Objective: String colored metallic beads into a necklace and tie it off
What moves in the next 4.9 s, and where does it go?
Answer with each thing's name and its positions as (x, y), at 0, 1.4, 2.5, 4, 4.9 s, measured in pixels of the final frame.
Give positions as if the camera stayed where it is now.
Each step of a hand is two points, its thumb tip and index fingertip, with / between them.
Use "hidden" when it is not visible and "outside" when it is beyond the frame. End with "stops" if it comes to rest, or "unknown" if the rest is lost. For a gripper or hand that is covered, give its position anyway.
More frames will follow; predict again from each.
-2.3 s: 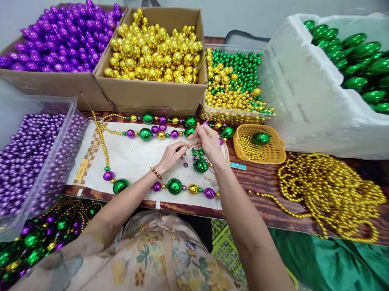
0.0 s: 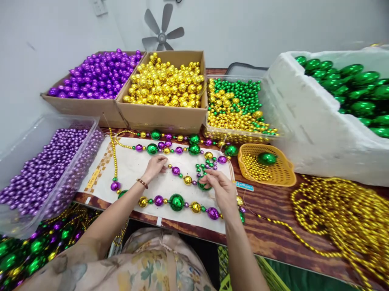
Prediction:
purple, green and gold bead necklace: (177, 202) hidden (169, 200) stops
large green oval bead: (266, 159) (302, 196) (139, 148) (143, 154) (162, 169)
long beading needle: (207, 162) hidden (156, 170) (159, 171) (158, 160)
left hand: (168, 159)/(168, 160) (317, 209)/(313, 183) (131, 142)/(137, 146) (133, 151)/(139, 146) (157, 165)/(159, 156)

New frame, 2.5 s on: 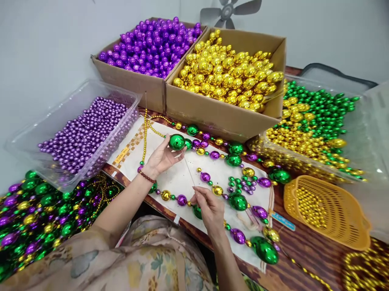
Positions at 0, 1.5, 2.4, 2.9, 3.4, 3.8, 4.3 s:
purple, green and gold bead necklace: (199, 210) (199, 209) (203, 209) (213, 213) (211, 212) (208, 212) (203, 209)
large green oval bead: (177, 142) (186, 152) (202, 174) (226, 191) (234, 197) (224, 185) (203, 180)
long beading needle: (190, 171) (194, 174) (196, 162) (217, 172) (229, 179) (218, 169) (193, 161)
small lilac bead: hidden hidden hidden hidden hidden (224, 156) (189, 144)
left hand: (172, 134)/(177, 139) (182, 149)/(185, 142) (201, 171)/(202, 160) (231, 172)/(233, 171) (249, 184)/(247, 186) (227, 158)/(226, 156) (188, 142)/(190, 142)
right hand: (196, 192)/(191, 190) (197, 185)/(192, 185) (203, 184)/(199, 185) (225, 198)/(221, 202) (230, 203)/(223, 210) (221, 196)/(217, 200) (206, 191)/(204, 197)

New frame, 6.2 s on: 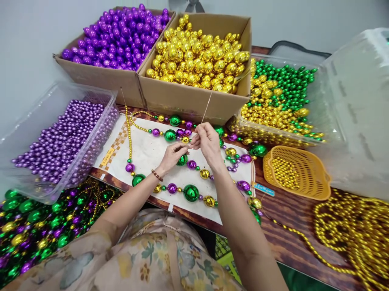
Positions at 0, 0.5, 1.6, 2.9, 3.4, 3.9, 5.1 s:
large green oval bead: (181, 159) (184, 159) (174, 165) stops
long beading needle: (207, 107) (214, 89) (198, 150) (183, 149) hidden hidden (178, 148)
gold oval bead: hidden hidden hidden (175, 132) (185, 147) hidden (183, 155)
left hand: (189, 148)/(189, 150) (182, 149)/(185, 149) (200, 80)/(200, 64) (176, 134)/(178, 126) (221, 154)/(225, 153) (223, 159)/(225, 162) (160, 126)/(163, 125)
right hand: (196, 125)/(195, 132) (209, 117)/(204, 124) (199, 162)/(193, 160) (188, 160)/(184, 161) (189, 154)/(185, 156) unknown

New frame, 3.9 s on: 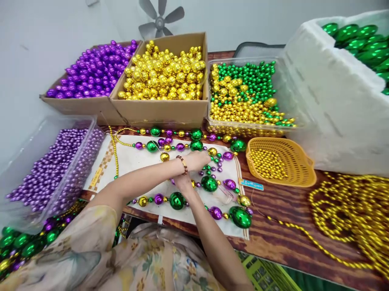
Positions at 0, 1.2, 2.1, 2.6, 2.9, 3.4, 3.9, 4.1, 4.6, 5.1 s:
purple, green and gold bead necklace: hidden (168, 200) (167, 199) (166, 200) (170, 200) (171, 200) (163, 199) (154, 197) (165, 198) (144, 209)
long beading needle: hidden (152, 157) (159, 139) (239, 117) (170, 153) (165, 157) (138, 154) (129, 148) (128, 138) hidden
gold oval bead: hidden (171, 164) (165, 159) (152, 163) (144, 166) (143, 164) (142, 168) (144, 162) (154, 163) (144, 165)
small green bead: hidden (143, 144) hidden hidden (143, 160) (144, 158) (143, 157) (142, 156) (153, 156) (141, 160)
left hand: (202, 161)/(206, 164) (130, 140)/(134, 139) (156, 148)/(158, 152) (149, 153)/(151, 156) (135, 155)/(138, 155) (133, 155)/(136, 155) (130, 160)/(132, 163) (119, 136)/(118, 133) (112, 128)/(113, 129) (108, 170)/(110, 174)

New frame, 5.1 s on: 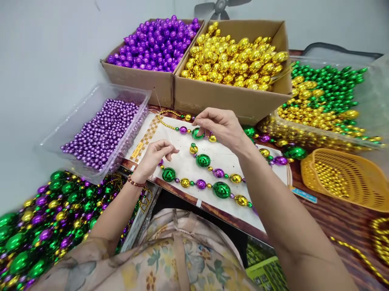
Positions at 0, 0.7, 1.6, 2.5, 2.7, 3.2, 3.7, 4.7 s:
purple, green and gold bead necklace: (221, 190) (221, 189) (224, 190) (223, 188) (224, 188) (218, 184) stops
gold oval bead: (193, 150) (184, 158) stops
small green bead: (193, 144) (178, 154) stops
pink thread snips: hidden hidden hidden hidden hidden (210, 148) (189, 137) (172, 134)
left hand: (174, 145)/(173, 149) (179, 148)/(180, 148) (174, 150)/(173, 152) (175, 151)/(174, 153) (175, 151)/(175, 155) (173, 151)/(173, 155) (168, 146)/(169, 150) (171, 147)/(171, 153)
right hand: (196, 120)/(196, 126) (165, 121)/(166, 123) (342, 222)/(342, 235) (275, 193)/(277, 194) (279, 198)/(282, 200) (214, 148)/(216, 148) (190, 141)/(187, 138) (170, 132)/(175, 140)

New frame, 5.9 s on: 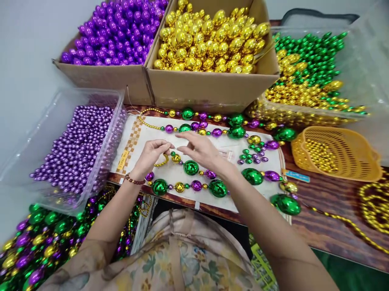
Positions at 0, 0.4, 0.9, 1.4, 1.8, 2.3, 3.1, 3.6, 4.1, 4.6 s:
purple, green and gold bead necklace: (218, 188) (212, 188) (210, 187) (209, 187) (208, 187) (211, 187) stops
gold oval bead: (176, 158) (176, 158) (178, 155) (175, 159) (176, 156) (172, 154) stops
small green bead: (173, 154) (173, 154) (174, 148) (171, 148) (168, 148) (165, 148) (165, 147) (166, 149) (164, 146) (167, 149)
left hand: (172, 144)/(170, 152) (168, 141)/(166, 147) (157, 137)/(157, 137) (164, 139)/(157, 138) (163, 145)/(161, 147) (166, 144)/(164, 149) (161, 143)/(160, 151) (163, 146)/(164, 148) (162, 143)/(164, 147) (165, 146)/(165, 148)
right hand: (180, 146)/(176, 140) (172, 143)/(170, 141) (172, 139)/(175, 142) (160, 145)/(162, 147) (164, 140)/(166, 144) (156, 136)/(156, 139) (169, 141)/(169, 146) (165, 141)/(164, 146) (165, 141)/(167, 143) (168, 140)/(166, 143)

